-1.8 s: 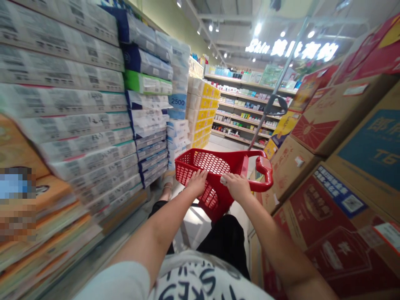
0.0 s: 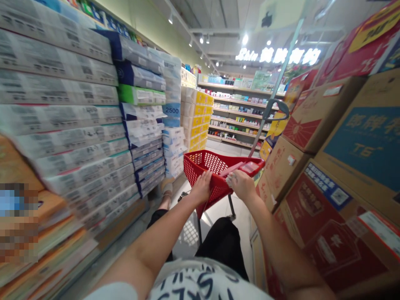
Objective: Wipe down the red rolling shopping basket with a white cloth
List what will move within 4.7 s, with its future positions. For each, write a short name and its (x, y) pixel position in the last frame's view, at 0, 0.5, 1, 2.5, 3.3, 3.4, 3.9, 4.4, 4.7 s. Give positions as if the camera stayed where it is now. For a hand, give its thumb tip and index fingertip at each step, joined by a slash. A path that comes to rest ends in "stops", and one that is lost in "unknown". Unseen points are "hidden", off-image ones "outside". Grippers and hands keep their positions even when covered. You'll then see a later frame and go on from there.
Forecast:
white cloth: (230, 180) (206, 175) (210, 171) (211, 185) (211, 181) (212, 185) (211, 179) stops
left hand: (209, 188)/(212, 172) (203, 181)/(206, 166) (207, 176)/(205, 169) (210, 178)/(209, 166) (206, 175)/(211, 166) (210, 180)/(214, 170) (211, 178)/(208, 174) stops
right hand: (233, 176)/(231, 177) (211, 176)/(207, 169) (210, 170)/(208, 169) (206, 174)/(202, 174) (223, 169)/(220, 166) stops

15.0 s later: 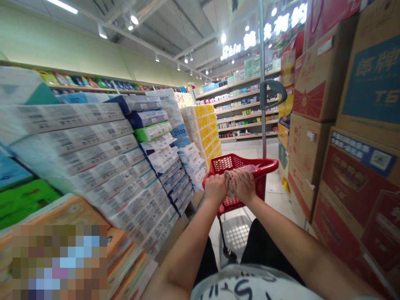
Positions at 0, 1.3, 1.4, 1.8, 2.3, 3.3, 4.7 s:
white cloth: (229, 184) (225, 185) (223, 184) (224, 180) (236, 163) (227, 172) (230, 166)
left hand: (228, 179)/(224, 180) (224, 182)/(221, 181) (222, 181)/(220, 181) (221, 173)/(219, 176) (231, 173)/(230, 164) (217, 178)/(215, 183) (222, 175)/(217, 168)
right hand: (232, 178)/(230, 172) (232, 179)/(229, 172) (231, 179)/(228, 172) (230, 178)/(228, 172) (243, 163)/(238, 152) (230, 168)/(231, 172) (236, 170)/(231, 167)

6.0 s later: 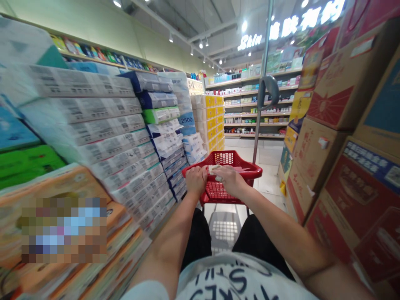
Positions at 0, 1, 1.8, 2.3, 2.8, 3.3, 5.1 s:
white cloth: (216, 172) (215, 172) (225, 173) (230, 168) (231, 168) (236, 177) hidden
left hand: (206, 171)/(206, 166) (206, 170)/(207, 166) (208, 170)/(208, 166) (208, 171)/(208, 166) (226, 167)/(225, 164) (223, 169)/(225, 165) (223, 163)/(221, 171)
right hand: (223, 176)/(211, 171) (215, 177)/(211, 169) (225, 173)/(222, 165) (231, 164)/(232, 166) (234, 164)/(237, 168) (237, 176)/(235, 169) unknown

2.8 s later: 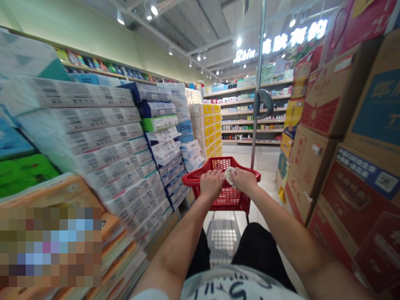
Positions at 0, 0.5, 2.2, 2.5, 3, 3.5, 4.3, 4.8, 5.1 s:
red rolling shopping basket: (223, 181) (225, 181) (227, 185) (224, 187) (213, 194) (211, 191) (219, 181) (218, 184) (218, 184)
white cloth: (229, 176) (234, 185) hidden (237, 190) (219, 196) (216, 197) (227, 179) (223, 185) (222, 181)
left hand: (223, 174)/(223, 171) (221, 176)/(223, 172) (221, 171)/(219, 179) (215, 175)/(211, 183) (201, 181)/(198, 190) (201, 177)/(199, 186) (221, 174)/(219, 177) stops
right hand: (231, 171)/(234, 175) (235, 184)/(233, 177) unknown

